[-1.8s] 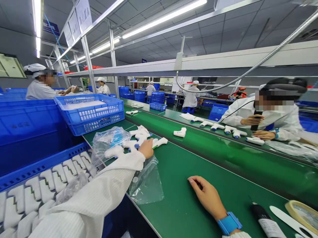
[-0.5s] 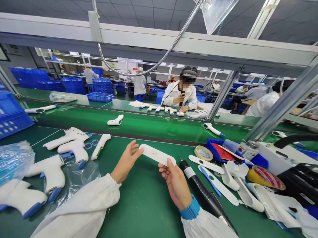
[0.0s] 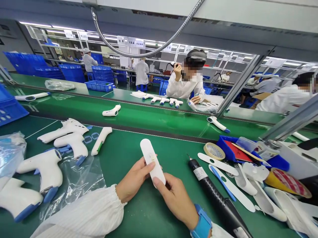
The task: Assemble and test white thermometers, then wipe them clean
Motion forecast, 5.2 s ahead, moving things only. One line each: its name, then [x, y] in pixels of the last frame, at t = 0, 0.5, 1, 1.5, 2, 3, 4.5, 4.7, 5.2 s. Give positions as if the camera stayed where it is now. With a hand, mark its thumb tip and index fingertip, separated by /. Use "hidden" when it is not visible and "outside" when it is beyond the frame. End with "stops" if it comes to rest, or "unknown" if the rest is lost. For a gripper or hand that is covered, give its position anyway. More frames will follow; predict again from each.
white oblong thermometer: [153, 163] [152, 171] [154, 176] [157, 189] [157, 191] [154, 176] stops
left hand: [157, 160]/[158, 157] [157, 161]/[159, 167] [161, 166]/[162, 170] [166, 175]/[168, 181] [163, 171]/[166, 181] [154, 160]/[161, 165] [155, 162]/[162, 167] [155, 162]/[163, 165] [154, 161]/[163, 162]
right hand: [154, 175]/[158, 189] [163, 170]/[161, 173] [164, 170]/[163, 165] [177, 157]/[165, 154] [171, 159]/[163, 157] [160, 174]/[155, 172] [163, 175]/[161, 179] [163, 175]/[160, 178] [162, 173]/[160, 175]

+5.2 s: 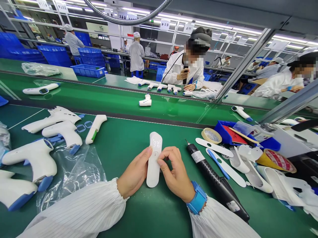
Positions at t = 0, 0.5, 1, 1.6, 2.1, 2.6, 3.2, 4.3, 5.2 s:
white oblong thermometer: [154, 160] [152, 164] [154, 164] [155, 164] [157, 173] [157, 172] [157, 172] [156, 169] [157, 169]
left hand: [152, 147]/[161, 147] [159, 152]/[161, 155] [163, 159]/[163, 154] [162, 158]/[164, 155] [164, 158]/[167, 164] [157, 151]/[168, 165] [164, 161]/[167, 161] [162, 157]/[166, 161] [154, 149]/[167, 162]
right hand: [160, 158]/[159, 160] [159, 160]/[158, 161] [164, 154]/[164, 152] [165, 153]/[165, 149] [178, 142]/[166, 139] [179, 141]/[161, 142] [178, 141]/[161, 142] [177, 141]/[161, 141] [273, 172]/[263, 162]

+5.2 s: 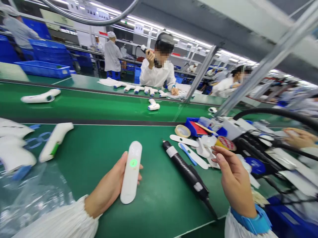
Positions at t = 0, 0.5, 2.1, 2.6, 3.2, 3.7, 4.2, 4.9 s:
small white wiping cloth: hidden hidden [233, 125] [218, 123] [204, 125] [185, 128] [137, 162] [144, 160]
left hand: [127, 153]/[142, 163] [129, 150]/[139, 161] [126, 148]/[139, 162] [124, 151]/[139, 162] [124, 150]/[138, 157] [124, 150]/[138, 161] [125, 150]/[139, 165] [125, 148]/[138, 165]
right hand: [218, 154]/[213, 148] [229, 139]/[228, 138] [234, 114]/[233, 113] [220, 115]/[220, 117] unknown

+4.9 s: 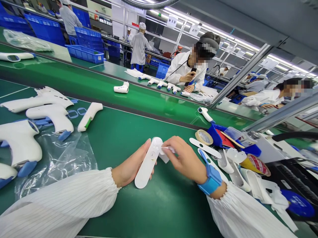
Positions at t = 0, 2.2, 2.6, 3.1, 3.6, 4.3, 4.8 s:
small white wiping cloth: [165, 154] outside [184, 165] [234, 179] [258, 192] [265, 140] [256, 138]
left hand: [150, 137]/[159, 157] [155, 146]/[160, 157] [151, 140]/[158, 157] [153, 145]/[158, 154] [159, 150]/[158, 160] [161, 152]/[156, 162] [153, 144]/[158, 161]
right hand: [166, 148]/[163, 149] outside [191, 168]/[191, 170] [236, 156]/[240, 170] [257, 172]/[261, 176] [267, 128]/[266, 132] unknown

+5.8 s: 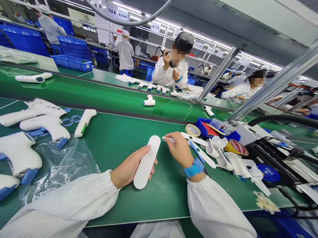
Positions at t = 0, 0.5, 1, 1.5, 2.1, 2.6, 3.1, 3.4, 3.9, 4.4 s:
white oblong thermometer: [147, 163] [148, 164] [143, 154] [143, 154] [144, 154] [143, 154] [144, 155] stops
small white wiping cloth: [168, 139] [151, 136] [158, 147] [148, 150] [149, 149] [148, 151] [161, 144] stops
left hand: [152, 145]/[156, 155] [148, 143]/[158, 165] [142, 137]/[151, 151] [144, 137]/[149, 155] [144, 137]/[149, 154] [144, 137]/[150, 153] [142, 137]/[151, 150] [142, 136]/[152, 148] [142, 137]/[152, 149] [151, 145]/[152, 151]
right hand: [166, 139]/[164, 139] [150, 135]/[149, 137] [155, 144]/[152, 145] [151, 150]/[146, 151] [151, 150]/[146, 151] [151, 149]/[146, 151] [158, 142]/[156, 142] [158, 142]/[156, 142] [157, 143]/[155, 142] [159, 141]/[158, 141]

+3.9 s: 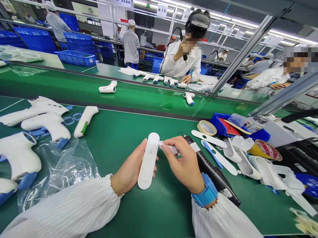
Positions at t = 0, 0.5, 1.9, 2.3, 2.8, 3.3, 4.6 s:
white oblong thermometer: [149, 161] [149, 163] [157, 179] [157, 180] [153, 163] [150, 157] [148, 156]
small white wiping cloth: [169, 148] [171, 146] [164, 143] [163, 143] [172, 143] [172, 143] [159, 147]
left hand: [146, 139]/[158, 153] [157, 148]/[158, 155] [165, 162]/[168, 173] [158, 152]/[172, 183] [149, 142]/[162, 153] [145, 136]/[158, 148] [145, 136]/[157, 150]
right hand: [164, 146]/[162, 146] [167, 144]/[165, 144] [163, 142]/[162, 143] [162, 142]/[161, 143] [166, 139]/[165, 140] [167, 140]/[166, 141] [164, 149]/[159, 149]

